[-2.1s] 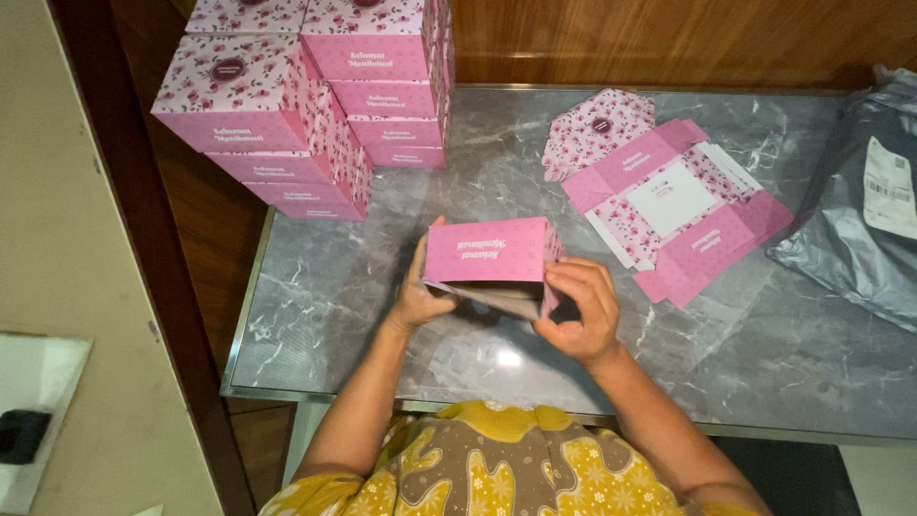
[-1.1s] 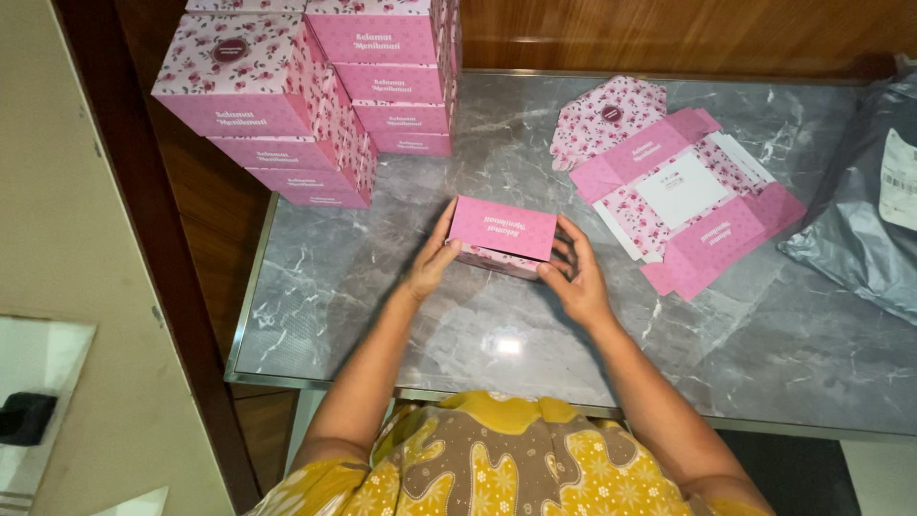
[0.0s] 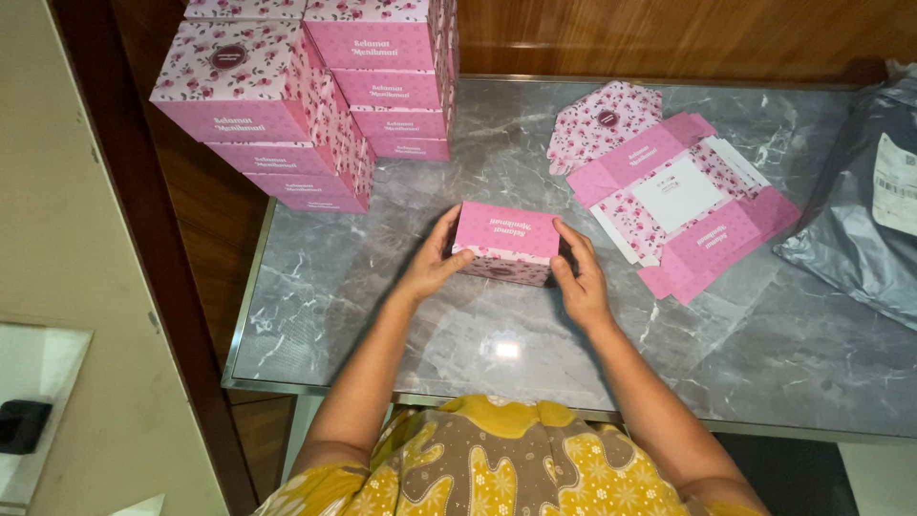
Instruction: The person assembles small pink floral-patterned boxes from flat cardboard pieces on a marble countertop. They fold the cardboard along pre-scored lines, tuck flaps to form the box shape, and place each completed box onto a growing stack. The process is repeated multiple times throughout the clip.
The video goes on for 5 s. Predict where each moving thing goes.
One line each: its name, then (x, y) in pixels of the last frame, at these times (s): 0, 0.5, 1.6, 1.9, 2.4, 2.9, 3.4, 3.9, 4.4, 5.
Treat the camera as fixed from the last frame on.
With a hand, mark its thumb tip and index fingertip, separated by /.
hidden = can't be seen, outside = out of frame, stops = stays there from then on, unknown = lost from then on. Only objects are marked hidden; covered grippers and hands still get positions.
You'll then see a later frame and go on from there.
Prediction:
pink floral box: (506, 241) (505, 239) (475, 254) (427, 181) (414, 173) (405, 173) stops
pink floral foldable cardboard box: (676, 193) (676, 193) (676, 193) (676, 193) (676, 193) (676, 193) (676, 193) (676, 193) (681, 185) (631, 125)
left hand: (473, 253)/(465, 205) (475, 255)/(466, 203) (438, 219)/(433, 204) (457, 263)/(446, 219) (457, 240)/(443, 190) (453, 240)/(433, 188) (513, 254)/(511, 210) (569, 176)/(568, 167) (569, 162)/(572, 158) (538, 172)/(531, 158)
right hand: (554, 257)/(558, 222) (553, 259)/(557, 225) (514, 274)/(537, 221) (475, 227)/(476, 204) (464, 231)/(460, 195) (491, 236)/(486, 206) (622, 251)/(651, 209) (612, 258)/(631, 221) (656, 223)/(658, 224) (732, 147)/(715, 148)

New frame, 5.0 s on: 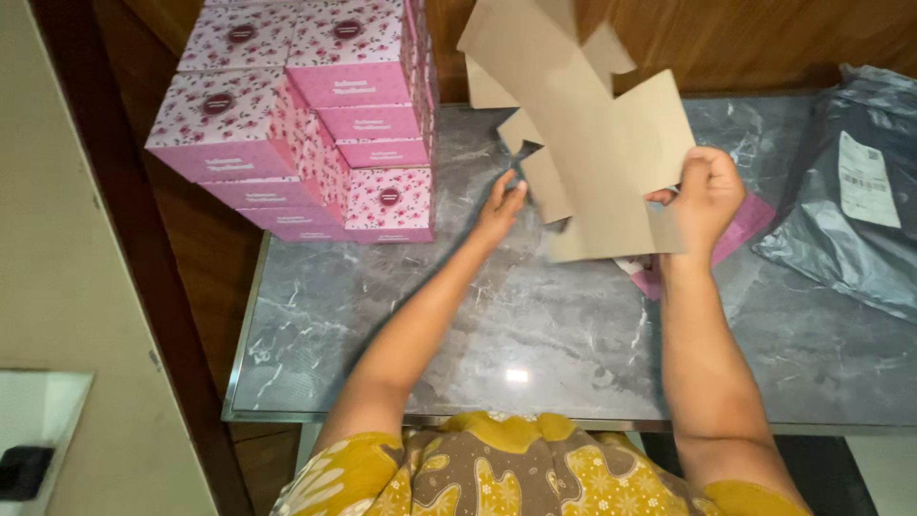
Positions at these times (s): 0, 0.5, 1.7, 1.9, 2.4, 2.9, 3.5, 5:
pink floral foldable cardboard box: (595, 143) (532, 253) (519, 247) (526, 251) (530, 258) (521, 254) (529, 264) (540, 286)
left hand: (519, 190)/(512, 178) (447, 250)/(464, 236) (535, 293)/(515, 243) (555, 311)/(543, 259) (461, 257)/(448, 237) (482, 228)/(482, 210) (507, 242)/(505, 227) (508, 249)/(500, 202)
right hand: (695, 157)/(680, 159) (629, 261)/(608, 243) (556, 302)/(555, 274) (582, 292)/(588, 264) (599, 254)/(639, 240) (531, 254)/(554, 214) (581, 210)/(582, 197) (551, 196)/(525, 175)

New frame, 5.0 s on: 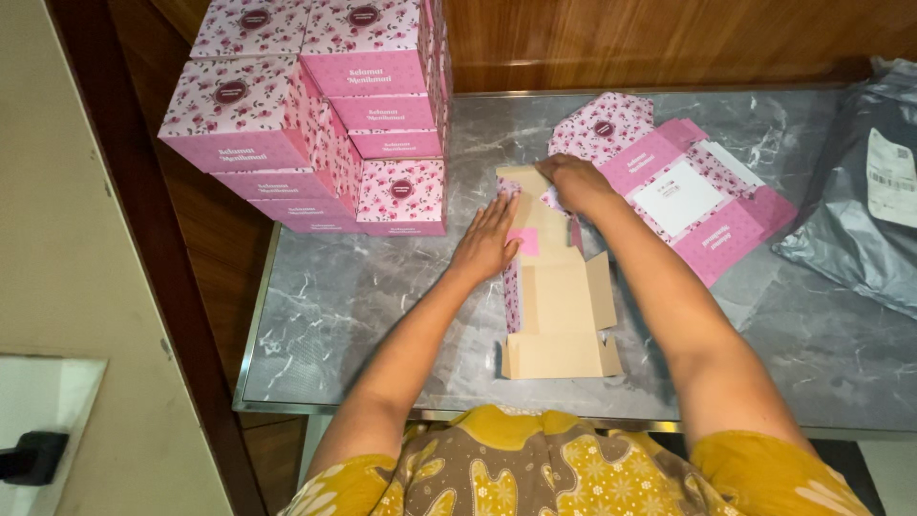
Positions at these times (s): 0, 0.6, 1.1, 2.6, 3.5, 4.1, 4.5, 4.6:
pink floral foldable cardboard box: (553, 280) (529, 283) (519, 210) (540, 243) (537, 245) (531, 242) (543, 275) (542, 274)
left hand: (520, 241)/(513, 193) (493, 205)/(488, 170) (446, 215)/(402, 187) (527, 310)/(532, 288) (558, 275)/(570, 271) (560, 287)/(580, 280) (566, 327)/(589, 320) (565, 329)/(584, 320)
right hand: (565, 188)/(539, 166) (619, 199)/(619, 172) (646, 298)/(668, 275) (633, 310)/(628, 298) (604, 280)/(611, 271) (602, 294)/(597, 278) (627, 246)/(645, 207) (626, 249)/(626, 220)

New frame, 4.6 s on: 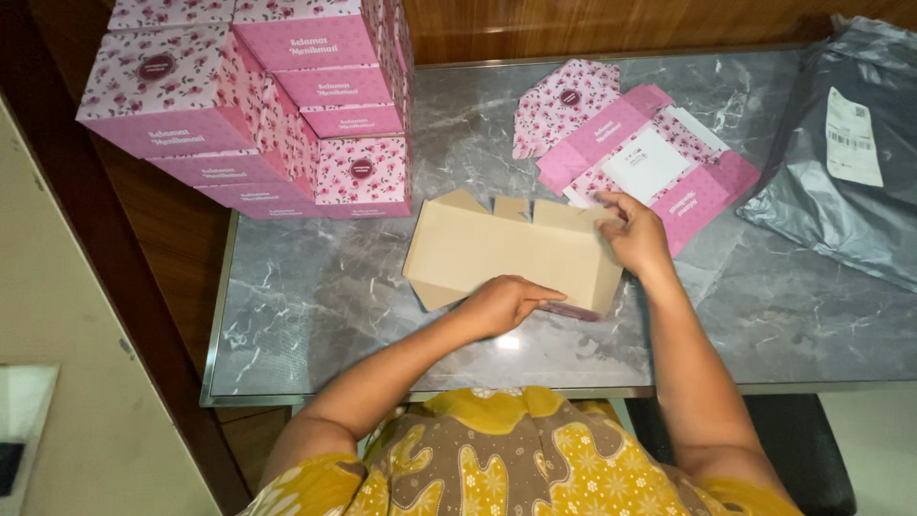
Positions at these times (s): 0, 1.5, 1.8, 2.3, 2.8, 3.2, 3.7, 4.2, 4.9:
pink floral foldable cardboard box: (516, 254) (550, 218) (546, 188) (557, 158) (558, 183) (556, 179) (544, 182) (530, 186) (546, 187)
left hand: (540, 308)/(559, 298) (559, 221)/(575, 213) (596, 233)/(608, 230) (519, 232)/(527, 221) (518, 224)/(525, 200) (527, 233)/(521, 208) (529, 243)/(529, 211) (535, 247)/(528, 227) (447, 182)/(486, 165)
right hand: (598, 225)/(598, 196) (579, 258)/(586, 227) (599, 244)/(628, 202) (575, 246)/(605, 197) (591, 220)/(597, 217) (563, 219)/(576, 216) (548, 228)/(561, 225) (544, 236)/(542, 220) (551, 236)/(583, 188)

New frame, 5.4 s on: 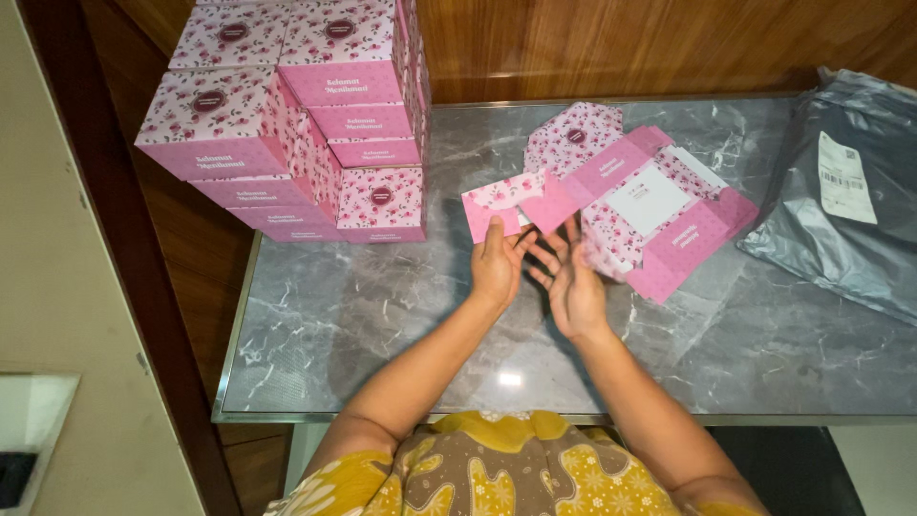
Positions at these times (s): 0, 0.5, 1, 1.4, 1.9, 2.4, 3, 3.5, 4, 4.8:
pink floral foldable cardboard box: (537, 212) (540, 218) (538, 221) (534, 219) (529, 231) (516, 267) (514, 260) (514, 263) (517, 265) (542, 253)
left hand: (494, 220)/(511, 206) (504, 226)/(521, 216) (510, 234)/(540, 229) (525, 248)/(543, 235) (478, 273)/(465, 239) (484, 275)/(471, 223) (479, 262)/(485, 251) (475, 258)/(477, 257) (477, 258)/(485, 260) (499, 291)/(474, 221)
right hand: (581, 244)/(567, 217) (572, 229)/(571, 230) (561, 231)/(559, 233) (554, 225)/(560, 220) (562, 285)/(553, 271) (600, 262)/(611, 232) (545, 284)/(573, 238) (545, 281)/(568, 242) (551, 283)/(575, 243) (572, 287)/(603, 263)

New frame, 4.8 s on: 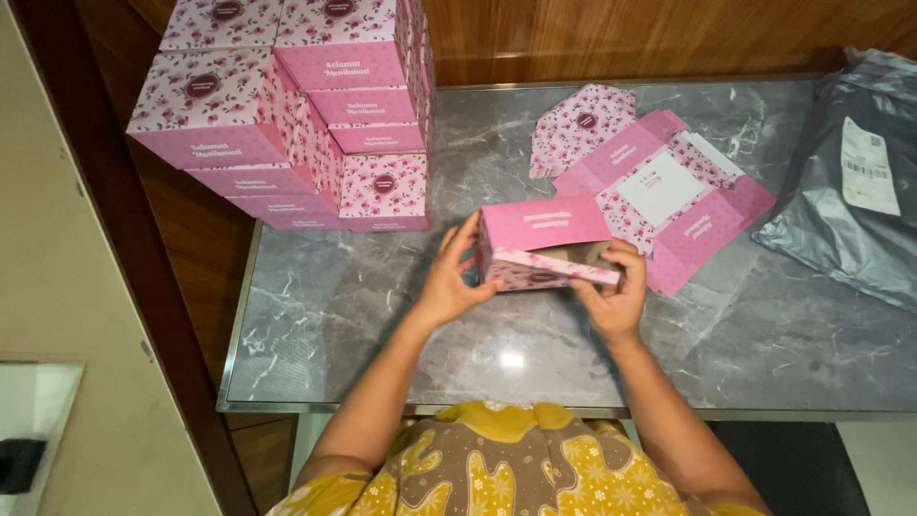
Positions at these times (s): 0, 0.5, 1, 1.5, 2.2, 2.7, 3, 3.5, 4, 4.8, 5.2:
pink floral foldable cardboard box: (545, 245) (500, 254) (507, 235) (511, 237) (513, 238) (502, 251) (494, 259) (415, 189) (371, 170) stops
left hand: (500, 284)/(475, 212) (479, 287)/(458, 226) (471, 266)/(460, 205) (476, 245)/(467, 206) (486, 252)/(471, 207) (476, 244)/(462, 211) (458, 229)/(453, 211) (411, 244)/(381, 201) (411, 250)/(343, 226) (423, 239)/(362, 218) (451, 246)/(401, 228)
right hand: (574, 280)/(607, 255) (536, 292)/(565, 268) (545, 267)/(558, 223) (547, 261)/(555, 229) (548, 258)/(553, 232) (538, 261)/(549, 231) (533, 253)/(537, 227) (462, 148)/(453, 154) (436, 180)/(447, 160) (445, 181)/(445, 160) (552, 226)/(563, 184)

